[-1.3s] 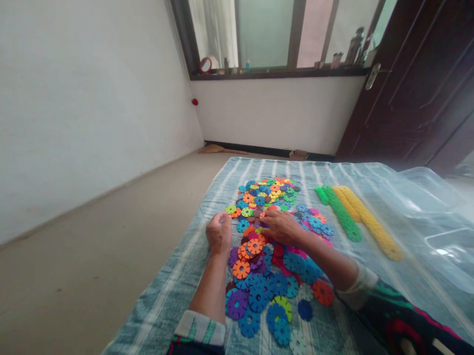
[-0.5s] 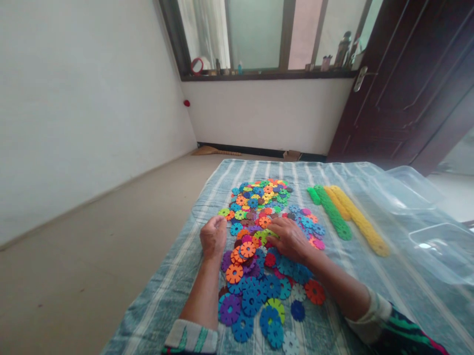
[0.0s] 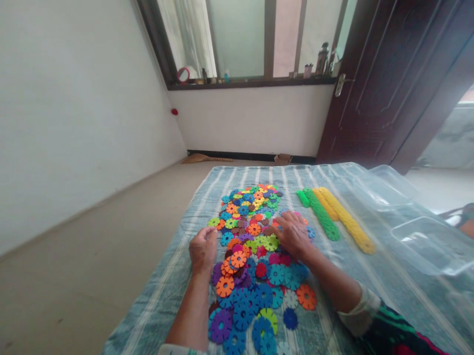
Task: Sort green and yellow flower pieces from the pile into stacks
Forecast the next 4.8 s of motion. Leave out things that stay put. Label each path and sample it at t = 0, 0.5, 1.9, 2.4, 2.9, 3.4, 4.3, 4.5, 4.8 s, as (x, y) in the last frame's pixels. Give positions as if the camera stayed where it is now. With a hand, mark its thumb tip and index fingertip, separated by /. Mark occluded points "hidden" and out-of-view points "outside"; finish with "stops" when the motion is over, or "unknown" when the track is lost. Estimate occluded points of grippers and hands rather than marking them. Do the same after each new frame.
right hand: (271, 227)/(275, 227) (273, 226)/(278, 226) (263, 242)/(265, 241) (263, 243)/(267, 243) (268, 235)/(271, 237) (277, 251)/(269, 239) (274, 254)/(273, 246) (277, 243)/(276, 238) (279, 246)/(275, 240)

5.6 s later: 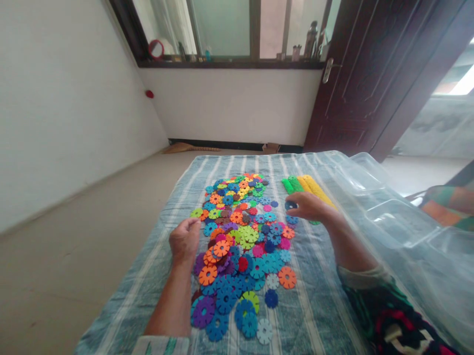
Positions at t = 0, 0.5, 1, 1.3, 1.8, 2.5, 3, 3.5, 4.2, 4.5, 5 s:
blue flower piece: (291, 206) (286, 214) (284, 211) stops

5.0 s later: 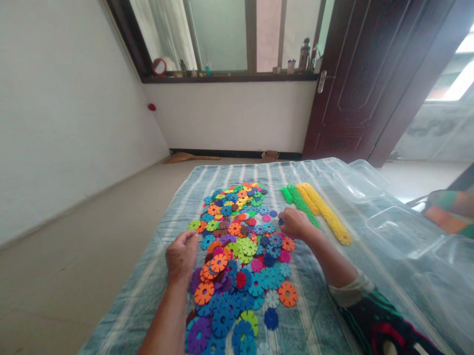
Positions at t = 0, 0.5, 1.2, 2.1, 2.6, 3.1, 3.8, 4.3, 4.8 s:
right hand: (284, 224)/(281, 224) (284, 224)/(281, 224) (286, 224)/(282, 224) (284, 225)/(280, 224) (284, 225)/(280, 223) (282, 224)/(278, 222) (282, 222)/(277, 215) (314, 245)/(307, 239) (349, 273)/(334, 261)

